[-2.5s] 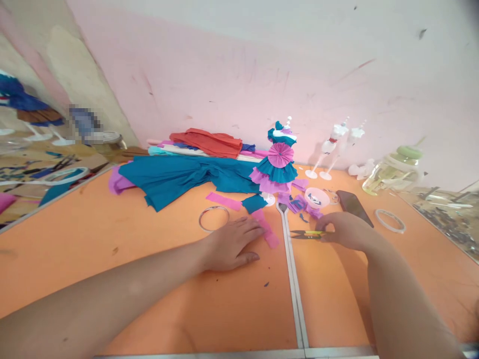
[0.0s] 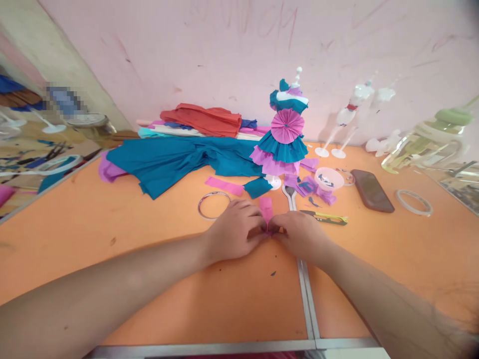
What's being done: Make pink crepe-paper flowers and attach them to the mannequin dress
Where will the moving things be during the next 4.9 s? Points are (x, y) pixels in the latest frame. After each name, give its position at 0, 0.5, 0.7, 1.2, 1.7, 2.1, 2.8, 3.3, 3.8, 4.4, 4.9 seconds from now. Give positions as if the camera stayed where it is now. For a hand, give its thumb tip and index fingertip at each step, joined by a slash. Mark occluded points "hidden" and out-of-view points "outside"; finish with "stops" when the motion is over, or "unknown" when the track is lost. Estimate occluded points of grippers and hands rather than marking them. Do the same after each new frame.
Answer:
right hand: (278, 232)/(271, 234) (274, 231)/(271, 234) (275, 229)/(271, 233) (274, 230)/(272, 231) (274, 229)/(271, 233) (272, 230)/(271, 234) (273, 228)/(268, 227) (274, 228)/(268, 228) (274, 228)/(269, 227) stops

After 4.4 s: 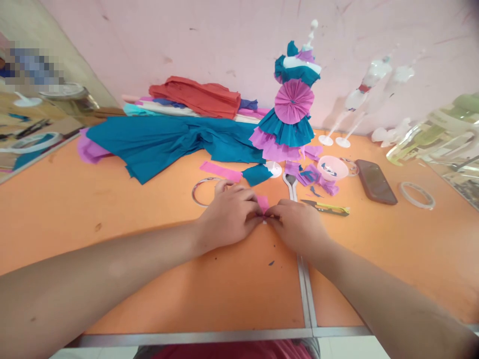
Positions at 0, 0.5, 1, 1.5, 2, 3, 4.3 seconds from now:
pink crepe-paper strip: (263, 205) (264, 206) (265, 208) (264, 211) (264, 213) stops

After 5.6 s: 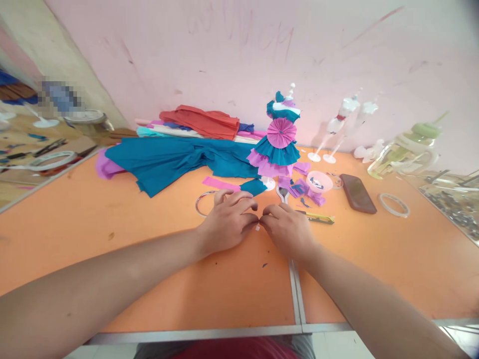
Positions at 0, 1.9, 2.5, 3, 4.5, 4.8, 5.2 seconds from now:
pink crepe-paper strip: (259, 220) (257, 222) (266, 230) (262, 221) (258, 215) stops
small teal paper scrap: (304, 202) (310, 199) (266, 225) (270, 223) (263, 217) (264, 220) (268, 226)
left hand: (255, 218)/(255, 223) (255, 222)/(253, 226) (261, 232)/(263, 233) (261, 223)/(259, 223) (256, 218)/(259, 216) (258, 218)/(259, 217) (260, 215)/(256, 217)
right hand: (268, 220)/(264, 223) (316, 202)/(314, 204) (272, 232)/(267, 232) (276, 227)/(267, 223) (263, 219)/(259, 218) (269, 214)/(267, 215) (267, 220)/(261, 217)

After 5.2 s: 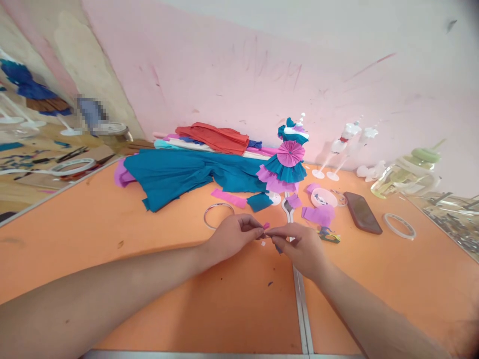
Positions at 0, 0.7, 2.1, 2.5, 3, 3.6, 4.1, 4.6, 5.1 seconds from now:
small teal paper scrap: (275, 242) (268, 239) (264, 237) (270, 236) (265, 230) stops
left hand: (268, 230)/(264, 233) (265, 233)/(266, 236) (266, 236)/(266, 238) (268, 230)/(266, 225) (264, 223)/(265, 226) (265, 227)/(265, 231) (265, 227)/(266, 229) (261, 219)/(261, 223) (267, 225)/(265, 231)
right hand: (275, 237)/(269, 233) (265, 231)/(266, 229) (268, 238)/(262, 230) (269, 229)/(268, 233) (264, 231)/(265, 230) (267, 230)/(267, 227) (267, 230)/(268, 232) (269, 229)/(268, 229) (265, 229)/(270, 221)

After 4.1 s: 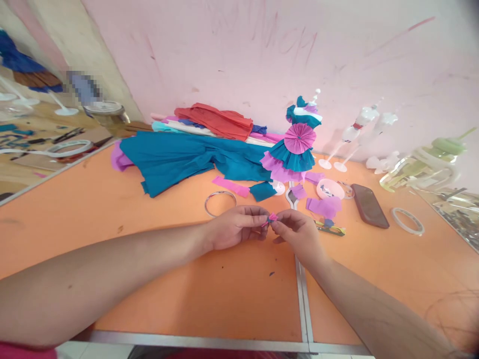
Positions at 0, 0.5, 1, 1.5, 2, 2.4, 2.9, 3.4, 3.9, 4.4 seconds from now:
pink crepe-paper strip: (271, 218) (268, 210) (271, 219) (275, 219) (272, 219) (270, 229) (272, 222) (275, 219) (272, 223) (270, 220)
left hand: (269, 218)/(270, 220) (265, 210)/(265, 213) (271, 216)/(269, 222) (272, 219)/(270, 222) (272, 220)/(270, 223) (270, 230)/(271, 230) (265, 210)/(263, 209) (268, 219)/(271, 220) (272, 225)/(273, 227) (270, 221)/(268, 223)
right hand: (271, 222)/(272, 223) (273, 220)/(271, 220) (269, 220)/(274, 212) (270, 219)/(274, 220) (269, 224)/(270, 219) (269, 226)/(267, 224) (270, 220)/(271, 223) (272, 217)/(272, 221) (272, 224)/(270, 219) (273, 225)/(268, 218)

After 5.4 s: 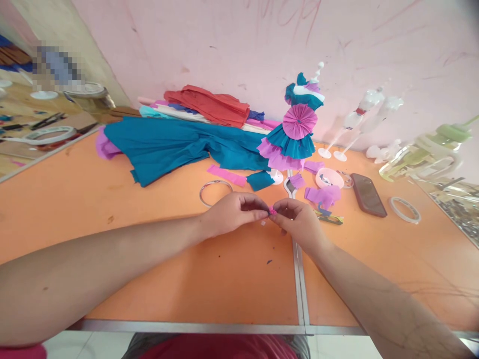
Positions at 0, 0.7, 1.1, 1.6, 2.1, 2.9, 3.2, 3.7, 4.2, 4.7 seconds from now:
right hand: (268, 215)/(270, 213) (268, 213)/(270, 213) (267, 219)/(263, 217) (330, 205)/(325, 204) (352, 216)/(351, 218) (309, 214)/(301, 216) (281, 216)/(274, 220) (279, 214)/(275, 217) stops

